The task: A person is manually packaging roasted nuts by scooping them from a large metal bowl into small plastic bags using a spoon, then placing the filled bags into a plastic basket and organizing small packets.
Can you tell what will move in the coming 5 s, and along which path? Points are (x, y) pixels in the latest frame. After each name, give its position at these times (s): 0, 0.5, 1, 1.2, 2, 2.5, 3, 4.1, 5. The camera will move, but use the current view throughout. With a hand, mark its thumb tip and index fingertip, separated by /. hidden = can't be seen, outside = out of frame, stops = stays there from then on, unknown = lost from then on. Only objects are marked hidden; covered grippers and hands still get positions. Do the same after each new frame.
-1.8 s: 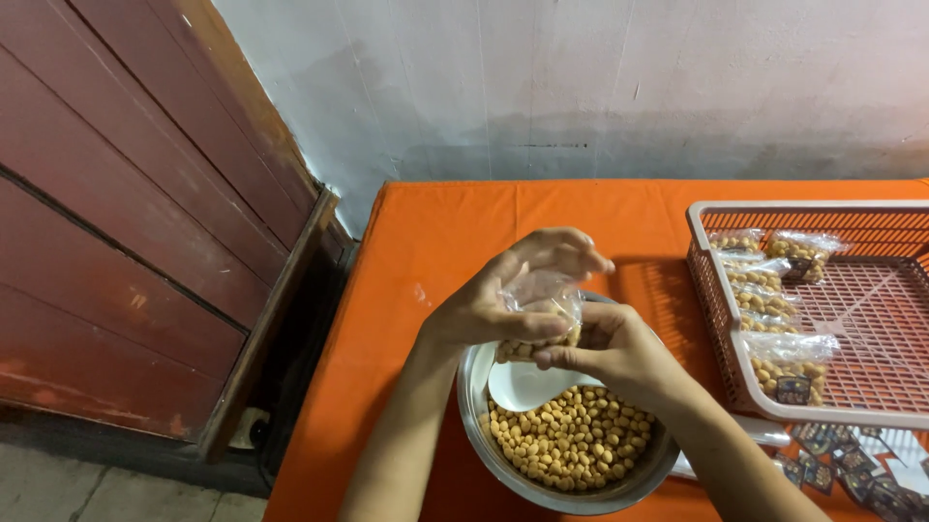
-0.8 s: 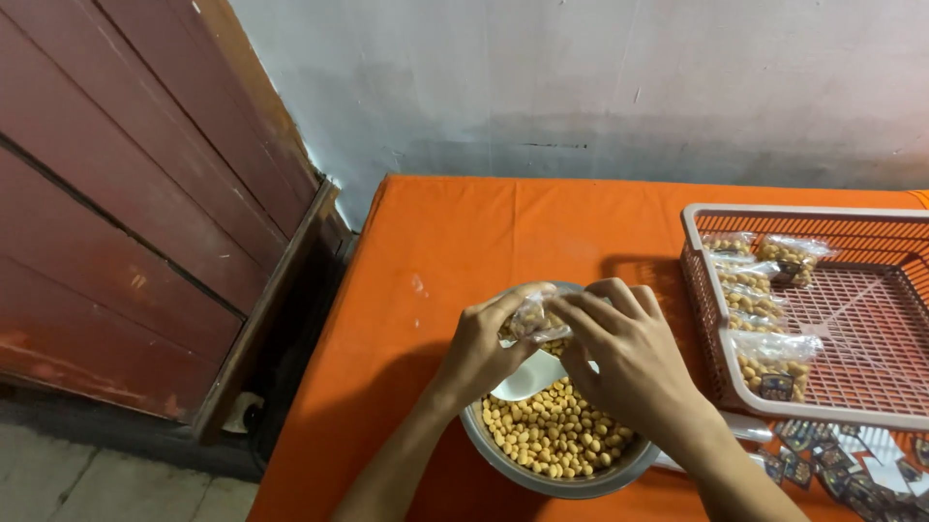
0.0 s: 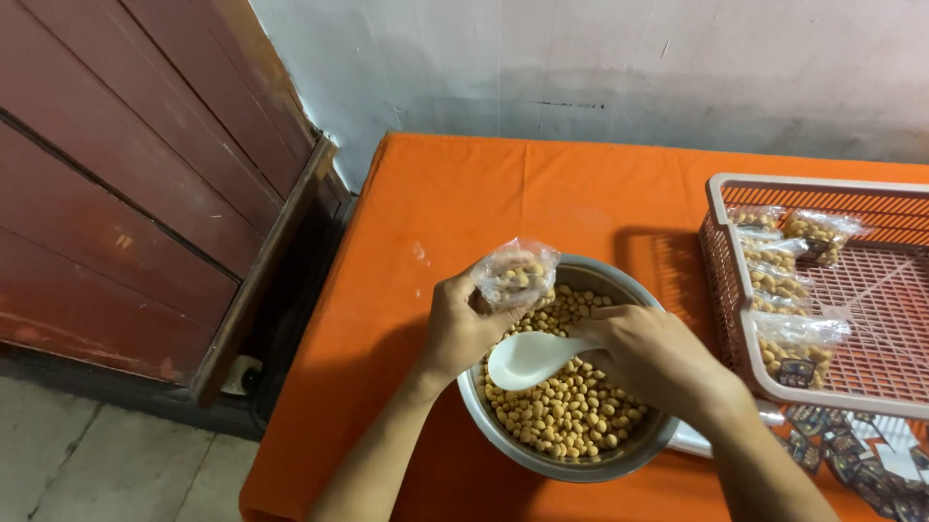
small clear plastic bag of nuts: (515, 277) (513, 281) (506, 279) (505, 286) (530, 330) (507, 293) (491, 282) (513, 311) (501, 291)
white plastic spoon: (540, 355) (555, 327) (566, 303) (594, 281) (591, 255) (583, 315) (570, 308) (601, 285) (588, 312)
left hand: (542, 300)/(530, 258) (541, 302)/(529, 260) (524, 304)/(516, 266) (523, 315)/(521, 276) (534, 362)/(549, 316) (515, 323)/(520, 282) (503, 313)/(501, 273) (521, 357)/(537, 309) (513, 318)/(515, 278)
right hand: (588, 356)/(581, 353) (591, 329)/(582, 319) (598, 312)/(593, 298) (637, 304)/(633, 279) (641, 294)/(652, 267) (613, 322)/(604, 309) (600, 316)/(593, 300) (648, 313)/(637, 286) (625, 327)/(615, 308)

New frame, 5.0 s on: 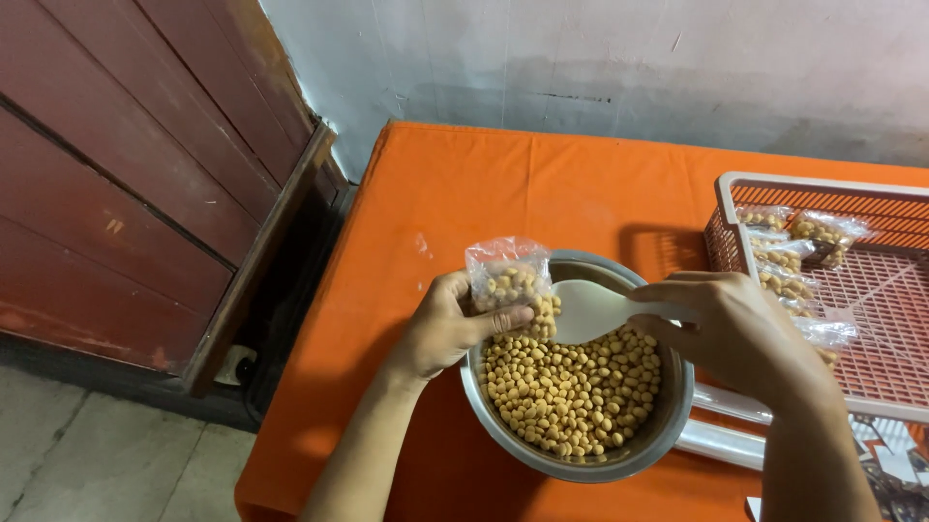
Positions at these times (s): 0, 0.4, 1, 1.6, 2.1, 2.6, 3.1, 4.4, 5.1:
small clear plastic bag of nuts: (512, 287) (513, 285) (510, 283) (524, 306) (534, 319) (509, 282) (521, 303) (513, 283) (511, 283)
white plastic spoon: (598, 310) (601, 318) (604, 311) (612, 264) (616, 237) (564, 322) (605, 282) (542, 342) (550, 339)
left hand: (525, 316)/(526, 274) (526, 316)/(525, 277) (525, 313)/(523, 285) (533, 340)/(545, 298) (540, 352)/(549, 299) (527, 312)/(520, 273) (530, 336)/(535, 271) (536, 310)/(528, 276) (526, 313)/(525, 267)
right hand: (638, 327)/(628, 307) (642, 325)/(633, 311) (644, 323)/(634, 300) (667, 290)/(658, 258) (666, 284)/(671, 257) (596, 330)/(590, 313) (655, 306)/(644, 277) (582, 342)/(575, 325) (585, 342)/(576, 313)

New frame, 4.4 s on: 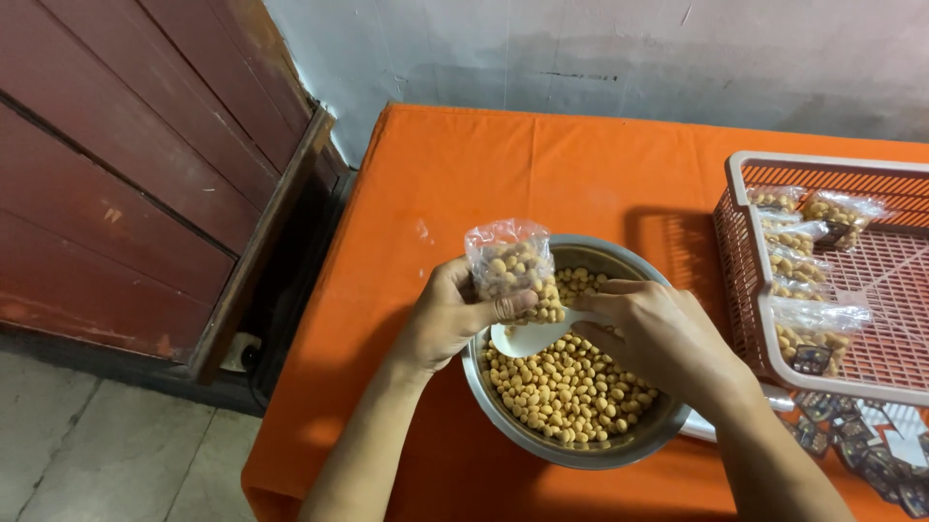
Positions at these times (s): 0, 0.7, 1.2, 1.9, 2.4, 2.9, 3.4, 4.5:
small clear plastic bag of nuts: (514, 271) (512, 271) (543, 309) (523, 278) (552, 316) (587, 357) (607, 384) outside
white plastic spoon: (544, 331) (552, 328) (614, 228) (574, 337) (584, 369) stops
left hand: (538, 299)/(529, 263) (527, 301)/(527, 254) (550, 342)/(571, 300) (538, 314)/(535, 280) (583, 365)/(575, 276) (614, 373)/(591, 350) (615, 414)/(618, 362) outside
right hand: (585, 330)/(578, 313) (588, 331)/(579, 301) (679, 263)/(686, 233) (620, 333)/(607, 316) (571, 310)/(572, 277) (588, 316)/(585, 288) (587, 356)/(584, 302) outside

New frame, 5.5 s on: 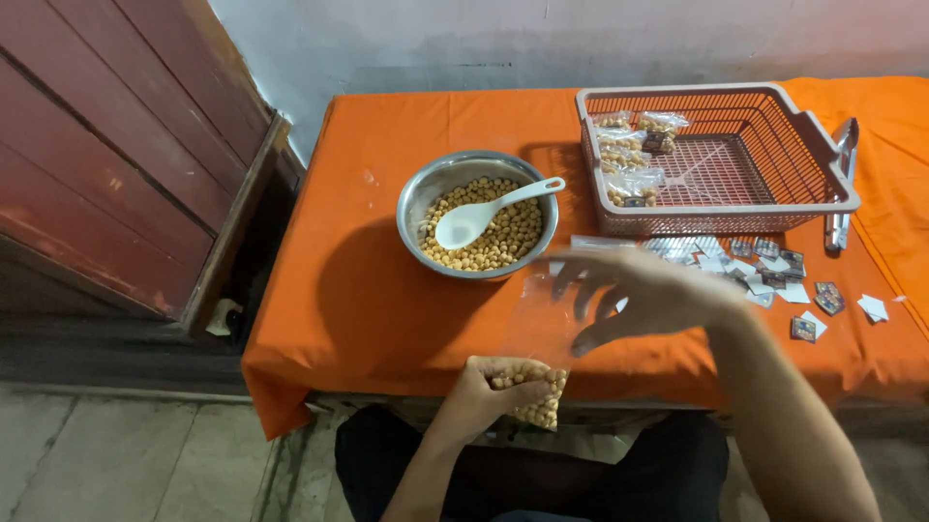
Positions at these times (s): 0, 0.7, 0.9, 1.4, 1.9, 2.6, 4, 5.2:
small clear plastic bag of nuts: (533, 384) (542, 340) (557, 302) (574, 297) (570, 303) (569, 319) (572, 323) (576, 323)
left hand: (549, 388)/(552, 380) (579, 351)/(573, 334) (561, 315)/(555, 290) (568, 287)/(560, 272) (558, 281)/(554, 277) (560, 315)/(556, 322) (556, 304)/(564, 300) (568, 314)/(566, 308)
right hand: (580, 351)/(530, 260) (569, 321)/(545, 281) (573, 294)/(556, 268) (603, 282)/(593, 269) (614, 286)/(601, 276) (604, 317)/(596, 296) (601, 320)/(598, 309) (589, 325)/(587, 305)

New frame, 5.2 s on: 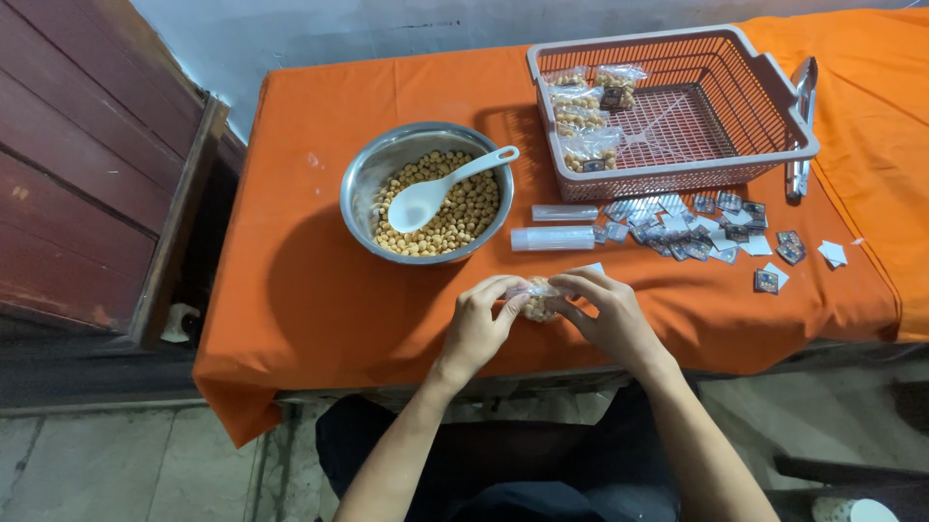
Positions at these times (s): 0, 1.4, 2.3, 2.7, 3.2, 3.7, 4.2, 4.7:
small clear plastic bag of nuts: (539, 300) (540, 299) (530, 294) (534, 280) stops
small white square label: (592, 271) (592, 271) (592, 271) (592, 271) (592, 271) (657, 256) (716, 242) hidden
left hand: (529, 292)/(527, 286) (545, 300)/(537, 278) (517, 285)/(514, 252) (521, 288)/(525, 260) (526, 293)/(525, 257) (526, 288)/(516, 256) stops
right hand: (552, 301)/(548, 281) (551, 275)/(549, 273) (540, 296)/(531, 282) (537, 301)/(532, 294) (619, 277)/(624, 265) (597, 264)/(593, 256) (699, 235)/(701, 232) (658, 238)/(664, 224)

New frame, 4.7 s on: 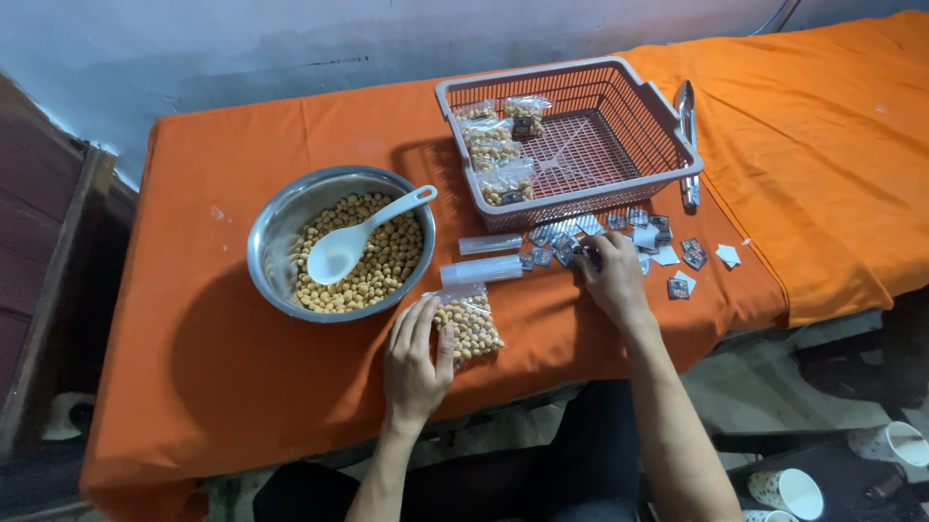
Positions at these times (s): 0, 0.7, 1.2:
right hand: (579, 258)/(582, 244) (587, 247)/(585, 242) (603, 245)/(592, 248)

